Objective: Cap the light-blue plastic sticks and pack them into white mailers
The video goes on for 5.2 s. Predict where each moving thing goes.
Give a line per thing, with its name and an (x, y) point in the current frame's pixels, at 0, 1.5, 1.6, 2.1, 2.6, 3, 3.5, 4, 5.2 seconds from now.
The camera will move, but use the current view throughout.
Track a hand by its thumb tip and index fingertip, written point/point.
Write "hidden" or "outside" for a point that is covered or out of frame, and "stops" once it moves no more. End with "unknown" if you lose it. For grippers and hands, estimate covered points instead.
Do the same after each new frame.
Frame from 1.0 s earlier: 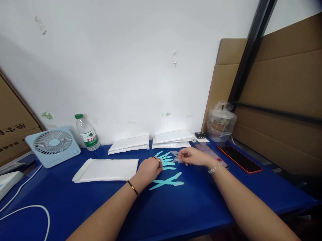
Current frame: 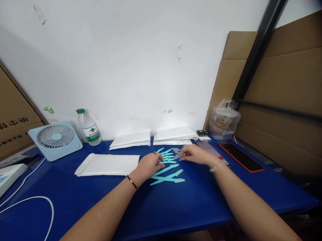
left hand: (164, 167)/(163, 164) (162, 162)/(160, 161) (160, 161)/(159, 160) (159, 161)/(158, 162) (161, 155)/(160, 158) (161, 155)/(160, 158) (161, 160)/(161, 159) (158, 158)/(157, 160) (157, 154)/(157, 157)
right hand: (182, 161)/(180, 159) (179, 156)/(177, 157) (179, 156)/(177, 156) (178, 157)/(178, 159) (176, 150)/(175, 148) (177, 147)/(179, 150) (180, 154)/(178, 153) (178, 155)/(179, 157) (177, 146)/(180, 149)

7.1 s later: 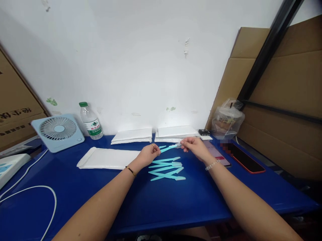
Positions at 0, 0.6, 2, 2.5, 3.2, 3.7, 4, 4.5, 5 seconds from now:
bunch of light-blue plastic sticks: (167, 168) (167, 168) (167, 168) (167, 168) (167, 168) (171, 185) (174, 207) (180, 239) (207, 234)
left hand: (161, 152)/(159, 153) (156, 152)/(156, 151) (154, 149)/(155, 149) (157, 151)/(159, 152) (161, 152)/(160, 152) (170, 192)/(169, 172) (184, 224)/(176, 191) (174, 226)/(173, 215) outside/(201, 240)
right hand: (180, 142)/(182, 145) (180, 149)/(180, 150) (178, 147)/(175, 147) (176, 148)/(172, 150) (171, 152)/(168, 151) (176, 195)/(168, 173) (181, 208)/(173, 197) (187, 231)/(180, 226) (209, 220)/(184, 191)

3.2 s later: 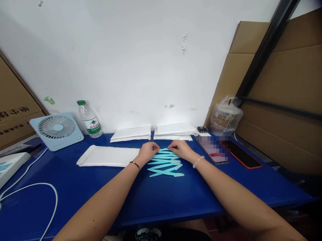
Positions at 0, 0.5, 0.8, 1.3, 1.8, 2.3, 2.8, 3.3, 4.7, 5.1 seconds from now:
white padded mailer: (108, 156) (108, 156) (108, 156) (108, 156) (108, 156) (108, 156) (108, 159) (133, 181) (156, 194) (152, 212)
bunch of light-blue plastic sticks: (165, 164) (169, 179) (170, 196) (175, 221) (196, 210) outside (221, 177) (227, 182) hidden hidden
left hand: (159, 149)/(159, 149) (168, 187)/(168, 169) (181, 217)/(174, 187) (172, 219)/(171, 209) (209, 237)/(197, 232) outside (145, 173)/(139, 154) (134, 183)/(122, 164) (169, 174)/(149, 151) (161, 162)/(160, 136)
right hand: (169, 149)/(167, 148) (174, 190)/(167, 169) (179, 202)/(171, 192) (184, 224)/(178, 219) (203, 211)/(180, 186) outside (208, 173)/(207, 177) (213, 177)/(213, 184) (142, 149)/(148, 137) (182, 158)/(171, 141)

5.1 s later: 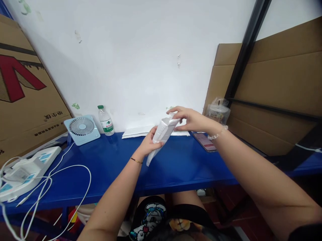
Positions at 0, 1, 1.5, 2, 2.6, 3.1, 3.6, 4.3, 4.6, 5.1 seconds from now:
white padded mailer: (161, 137) (168, 163) (152, 129) (140, 127) (143, 126) stops
white padded mailer: (176, 126) (176, 126) (176, 126) (176, 126) (174, 125) (163, 135) (157, 123) (121, 126) (111, 124) (116, 145)
bunch of light-blue plastic sticks: hidden hidden hidden hidden hidden hidden (172, 148) (161, 146) (158, 146) (166, 147)
left hand: (164, 144)/(162, 127) (163, 182)/(166, 183) (144, 168)/(140, 159) (147, 167)/(143, 158) (150, 156)/(150, 151) (154, 125)/(160, 123) (155, 117)/(154, 114) (114, 118)/(115, 116) (104, 115)/(106, 111) (136, 143)/(134, 133)
right hand: (176, 133)/(170, 125) (181, 188)/(178, 183) (158, 121)/(160, 126) (156, 125)/(157, 125) (178, 125)/(179, 125) (167, 131)/(166, 132) (171, 133)/(166, 135) (166, 148)/(163, 144) (165, 148)/(162, 145) (174, 141)/(171, 140)

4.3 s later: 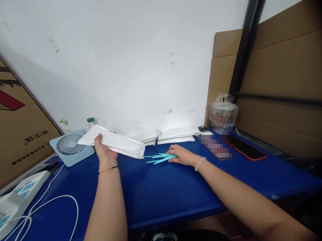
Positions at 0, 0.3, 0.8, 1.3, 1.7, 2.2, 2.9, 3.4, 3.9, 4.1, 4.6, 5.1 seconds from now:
white padded mailer: (113, 141) (99, 141) (109, 164) (113, 169) stops
bunch of light-blue plastic sticks: (163, 158) (159, 160) (168, 160) (175, 159) (174, 169) stops
left hand: (101, 133)/(104, 131) (86, 134)/(90, 127) (133, 159)/(130, 146) (172, 167)/(171, 155) (170, 155)/(170, 148) (165, 153)/(166, 150) (162, 153)/(163, 153) (162, 154)/(164, 153) (167, 154)/(169, 153) (161, 151)/(163, 152) (171, 162)/(170, 160) (161, 153)/(161, 154)
right hand: (169, 161)/(165, 155) (168, 160)/(163, 157) (177, 151)/(173, 150) (183, 153)/(183, 152) (179, 150)/(180, 147) (180, 152)/(181, 151) (182, 150)/(184, 150) (183, 154)/(184, 151) (180, 155)/(182, 154) (182, 152)/(185, 152) (184, 168)/(187, 164) (182, 153)/(185, 151)

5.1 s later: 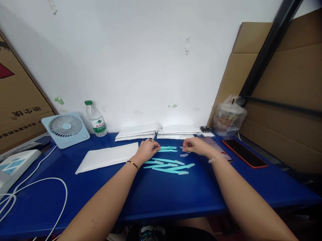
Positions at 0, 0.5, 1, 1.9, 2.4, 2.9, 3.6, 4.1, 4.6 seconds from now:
light-blue plastic stick: (172, 171) (172, 171) (172, 171) (172, 171) (172, 171) (172, 171) (172, 161) (164, 141) (164, 141)
left hand: (160, 148)/(160, 149) (166, 155)/(165, 157) (164, 151)/(163, 151) (152, 162)/(151, 161) (164, 152)/(164, 148) (170, 156)/(168, 159) (169, 161)/(167, 162) (159, 142)/(158, 146) (160, 143)/(159, 146)
right hand: (183, 150)/(185, 149) (180, 157)/(181, 156) (174, 164)/(175, 161) (175, 152)/(174, 152) (182, 149)/(182, 148) (184, 157)/(184, 157) (181, 164)/(181, 164) (184, 136)/(182, 136) (177, 139)/(174, 139)

